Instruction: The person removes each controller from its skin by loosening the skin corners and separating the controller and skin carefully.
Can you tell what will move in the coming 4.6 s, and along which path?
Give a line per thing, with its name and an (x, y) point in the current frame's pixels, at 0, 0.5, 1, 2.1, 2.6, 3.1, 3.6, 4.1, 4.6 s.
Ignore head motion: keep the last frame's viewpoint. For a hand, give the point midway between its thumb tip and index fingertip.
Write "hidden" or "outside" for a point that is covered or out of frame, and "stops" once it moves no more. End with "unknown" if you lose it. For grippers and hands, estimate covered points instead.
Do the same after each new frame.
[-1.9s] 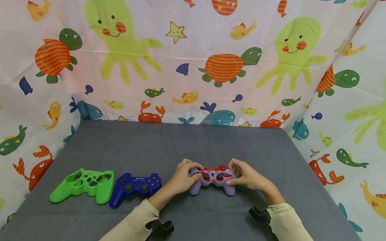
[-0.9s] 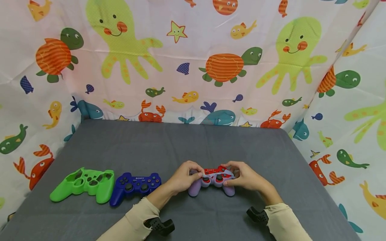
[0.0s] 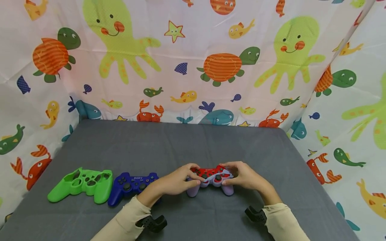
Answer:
red game controller: (210, 173) (210, 173) (210, 174) (210, 174) (211, 174) (210, 173) (210, 166) stops
light blue silicone controller skin: (210, 180) (210, 180) (211, 180) (211, 181) (211, 181) (211, 180) (210, 172) stops
left hand: (204, 180) (204, 178) (204, 178) (202, 176) (198, 181) (199, 183) (198, 173) stops
right hand: (221, 173) (218, 174) (220, 174) (223, 178) (227, 179) (226, 182) (226, 172) stops

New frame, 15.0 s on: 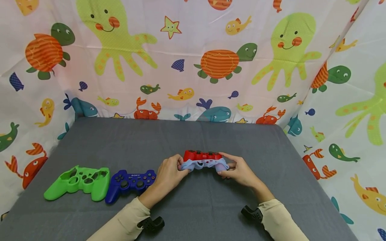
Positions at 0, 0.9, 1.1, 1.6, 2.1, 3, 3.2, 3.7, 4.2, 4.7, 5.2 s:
light blue silicone controller skin: (204, 164) (209, 171) (210, 171) (210, 171) (210, 171) (209, 170) (209, 170) (210, 170) (211, 171) (211, 175) (213, 176)
left hand: (188, 167) (200, 170) (196, 163) (192, 157) (190, 157) (189, 159) (189, 159) (189, 159) (190, 159) (189, 159) (185, 153)
right hand: (219, 163) (219, 164) (220, 165) (220, 164) (220, 165) (221, 166) (221, 167) (222, 168) (223, 169) (226, 172) (227, 173)

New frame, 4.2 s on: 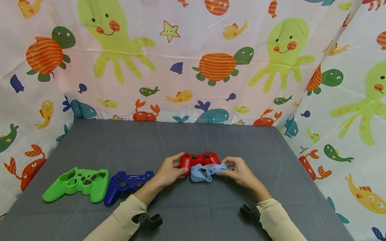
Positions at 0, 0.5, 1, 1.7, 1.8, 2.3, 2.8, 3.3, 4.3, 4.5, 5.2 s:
red game controller: (200, 159) (200, 159) (196, 155) (182, 146) (181, 146) (178, 145) stops
left hand: (188, 160) (188, 160) (184, 154) (170, 145) (169, 145) (167, 144) (166, 143) (166, 140) (199, 176) stops

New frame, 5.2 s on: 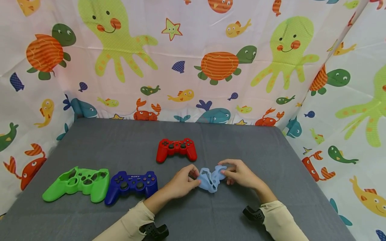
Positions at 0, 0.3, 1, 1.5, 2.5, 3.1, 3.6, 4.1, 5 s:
light blue silicone controller skin: (211, 178) (210, 178) (207, 162) (207, 158) (195, 158) (205, 158) (205, 157) (207, 158) (208, 160)
left hand: (201, 178) (200, 179) (191, 159) (188, 158) (190, 154) (193, 155) (191, 153) (192, 150) (195, 157)
right hand: (220, 168) (219, 165) (227, 157) (230, 155) (216, 161) (224, 158) (228, 153) (226, 152) (225, 156)

